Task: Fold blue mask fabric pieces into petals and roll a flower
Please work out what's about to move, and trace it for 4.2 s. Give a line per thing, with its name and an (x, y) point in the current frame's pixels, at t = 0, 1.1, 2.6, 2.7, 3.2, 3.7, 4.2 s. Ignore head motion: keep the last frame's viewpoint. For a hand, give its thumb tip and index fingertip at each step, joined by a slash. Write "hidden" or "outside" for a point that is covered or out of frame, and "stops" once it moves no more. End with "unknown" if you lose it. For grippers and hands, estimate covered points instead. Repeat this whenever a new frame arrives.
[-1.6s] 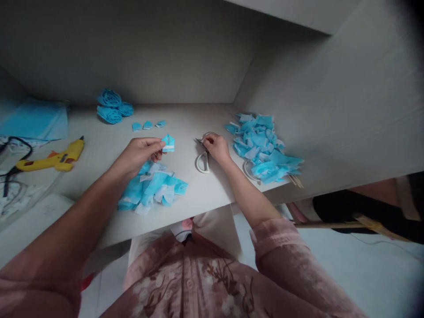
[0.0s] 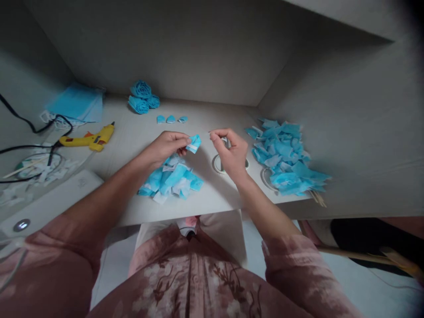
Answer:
small folded blue fabric petal: (194, 144) (191, 139) (193, 130) (194, 133) (202, 122) (193, 122) (193, 125)
left hand: (193, 143)/(192, 147) (191, 136)/(189, 142) (189, 134)/(184, 139) (189, 135)/(184, 139) (171, 125)/(175, 124) (159, 118)/(163, 117) (156, 117)/(158, 116)
right hand: (211, 135)/(206, 139) (205, 136)/(197, 127) (196, 134)/(193, 122) (193, 138)/(192, 124) (205, 125)/(201, 116) (196, 116)/(193, 109) (196, 123)/(195, 123)

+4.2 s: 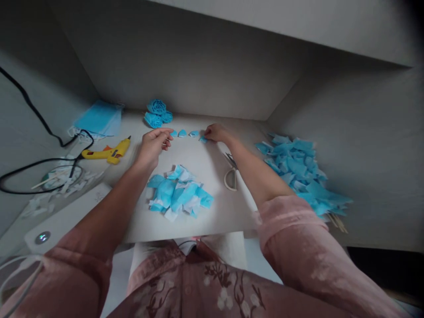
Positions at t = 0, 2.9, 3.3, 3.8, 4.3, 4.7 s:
blue and white mask fabric square: hidden hidden hidden hidden (202, 197) (213, 174)
left hand: (170, 134)/(172, 132) (186, 241)/(185, 226) (191, 176)/(183, 147) (205, 209)/(206, 195) (202, 199)/(202, 194) (200, 210)/(198, 205)
right hand: (206, 137)/(205, 136) (190, 189)/(190, 177) (194, 168)/(190, 167) (204, 194)/(204, 192) (210, 188)/(209, 187) (219, 174)/(219, 176)

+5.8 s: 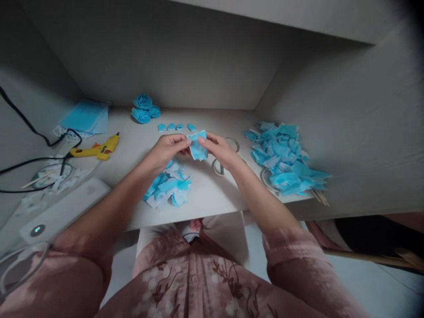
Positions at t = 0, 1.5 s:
left hand: (197, 141)/(189, 149) (189, 148)/(189, 150)

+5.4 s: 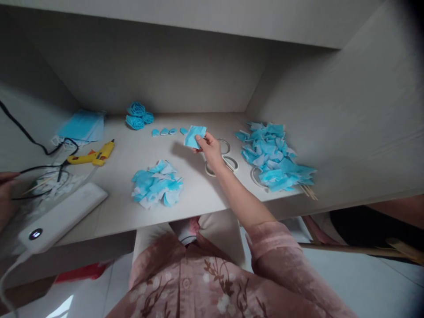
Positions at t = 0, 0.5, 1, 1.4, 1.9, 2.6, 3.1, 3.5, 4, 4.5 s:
blue and white mask fabric square: (195, 137) (194, 137) (185, 143) (183, 141) (187, 138) (167, 134) (165, 136) (166, 138) (171, 140) (174, 147)
right hand: (195, 133)/(196, 137) (195, 133)/(196, 137) (187, 142)/(186, 143) (188, 142)/(189, 145) (192, 133)/(194, 135) unknown

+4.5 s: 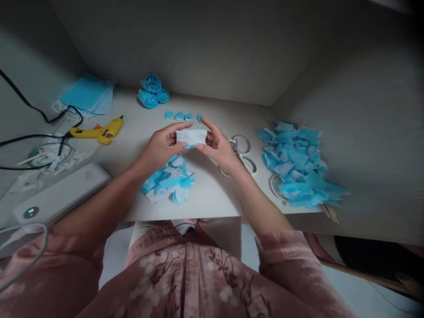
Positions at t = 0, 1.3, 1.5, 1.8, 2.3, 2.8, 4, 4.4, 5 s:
left hand: (189, 146)/(192, 125) (195, 143)/(189, 148) (194, 141)/(188, 148) (191, 137)/(188, 141) (189, 134)/(188, 136) (190, 140)/(191, 132) (191, 142)/(191, 131) (193, 144)/(191, 128) (196, 143)/(191, 147)
right hand: (194, 145)/(197, 120) (200, 147)/(187, 145) (195, 149)/(188, 152) (193, 150)/(186, 151) (193, 148)/(190, 150) (191, 149)/(189, 151) (190, 149)/(188, 151) (193, 144)/(193, 144) (198, 138)/(200, 117)

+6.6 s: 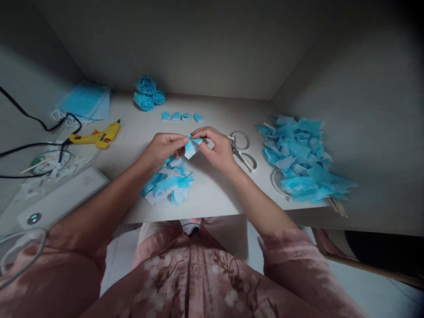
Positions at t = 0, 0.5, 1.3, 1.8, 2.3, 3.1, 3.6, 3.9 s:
blue and white mask fabric square: (192, 146) (189, 146) (187, 145) (189, 145) (194, 143) (193, 140) (190, 135) (190, 134)
left hand: (193, 141)/(186, 150) (191, 140)/(188, 145) (189, 136)/(187, 142) (187, 137)/(188, 142) (187, 129)/(187, 139) (194, 142)/(186, 150) (194, 140)/(185, 147) (196, 138)/(186, 146)
right hand: (198, 141)/(192, 140) (197, 143)/(189, 141) (191, 139)/(191, 125) (189, 143)/(188, 124) (193, 141)/(193, 120) (198, 135)/(198, 113) (193, 145)/(190, 144) (194, 140)/(193, 141)

